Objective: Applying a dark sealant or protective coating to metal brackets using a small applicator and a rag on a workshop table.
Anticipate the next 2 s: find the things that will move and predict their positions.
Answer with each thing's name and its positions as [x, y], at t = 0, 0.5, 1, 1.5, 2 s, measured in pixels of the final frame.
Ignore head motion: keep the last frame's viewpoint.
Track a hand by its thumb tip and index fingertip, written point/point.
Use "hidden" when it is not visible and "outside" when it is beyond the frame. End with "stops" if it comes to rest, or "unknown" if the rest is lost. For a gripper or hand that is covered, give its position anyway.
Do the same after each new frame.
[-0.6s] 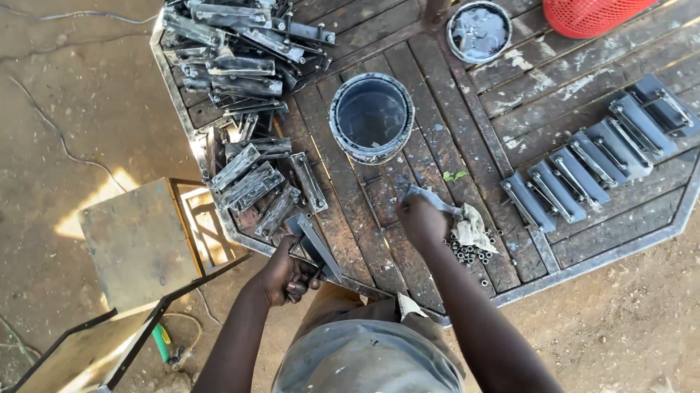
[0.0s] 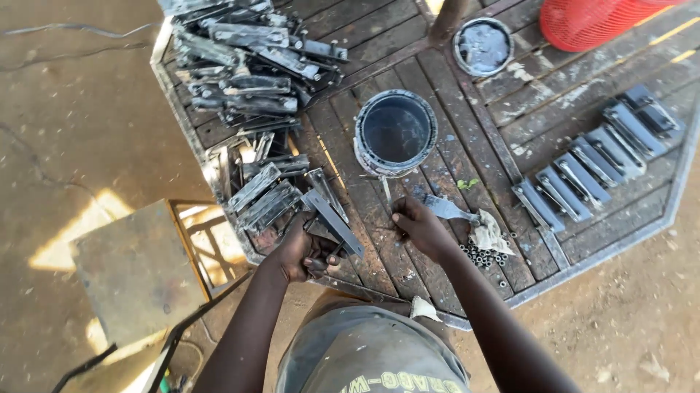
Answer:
gray metal bracket plate: [332, 224] [351, 193] [363, 189] [365, 193] [385, 199]
thin metal bar with bolts: [390, 204] [396, 200] [383, 192] [380, 191] [382, 228]
left hand: [316, 210]/[345, 253] [335, 176]/[353, 228] [350, 169]/[359, 224] [361, 167]/[368, 221] [391, 178]/[380, 230]
right hand: [395, 216]/[391, 216] [400, 214]/[393, 212] [393, 212]/[387, 211] [379, 215]/[380, 212] [380, 232]/[405, 200]

